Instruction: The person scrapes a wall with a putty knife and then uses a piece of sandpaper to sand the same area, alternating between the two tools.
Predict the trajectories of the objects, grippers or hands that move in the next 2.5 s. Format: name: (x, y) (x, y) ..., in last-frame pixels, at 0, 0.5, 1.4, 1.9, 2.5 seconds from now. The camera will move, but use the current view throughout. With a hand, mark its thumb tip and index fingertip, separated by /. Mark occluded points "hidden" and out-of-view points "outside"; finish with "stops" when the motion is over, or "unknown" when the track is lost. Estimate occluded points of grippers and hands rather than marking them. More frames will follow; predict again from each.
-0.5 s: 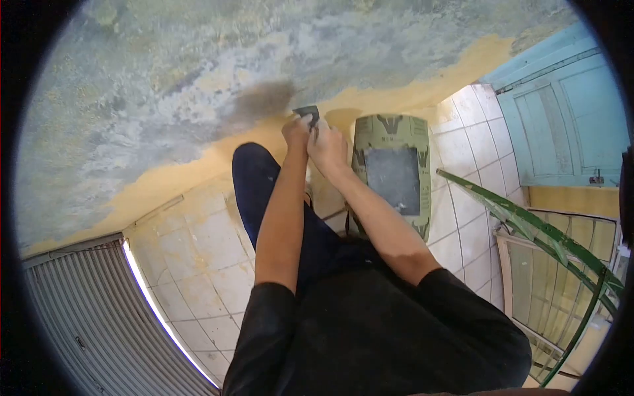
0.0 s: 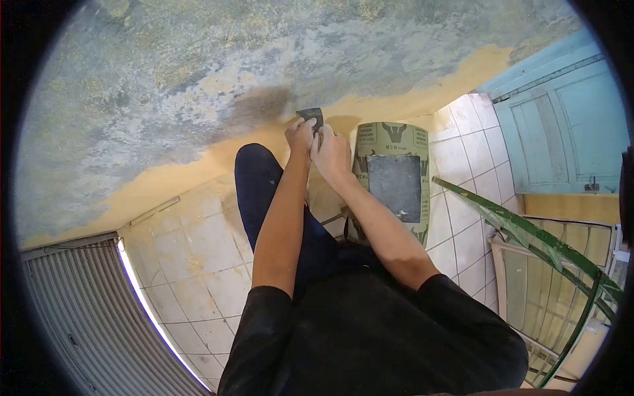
metal putty knife with pale handle: (313, 121) (303, 125) (320, 135) (337, 125) (368, 90)
left hand: (312, 121)/(311, 124) (304, 124)/(303, 125) (285, 129)/(291, 134) (272, 108)/(282, 105) (385, 164)/(383, 150)
right hand: (317, 137)/(322, 136) (311, 139)/(317, 137) (335, 136)/(336, 139) (368, 128)/(363, 134) (398, 109)/(371, 111)

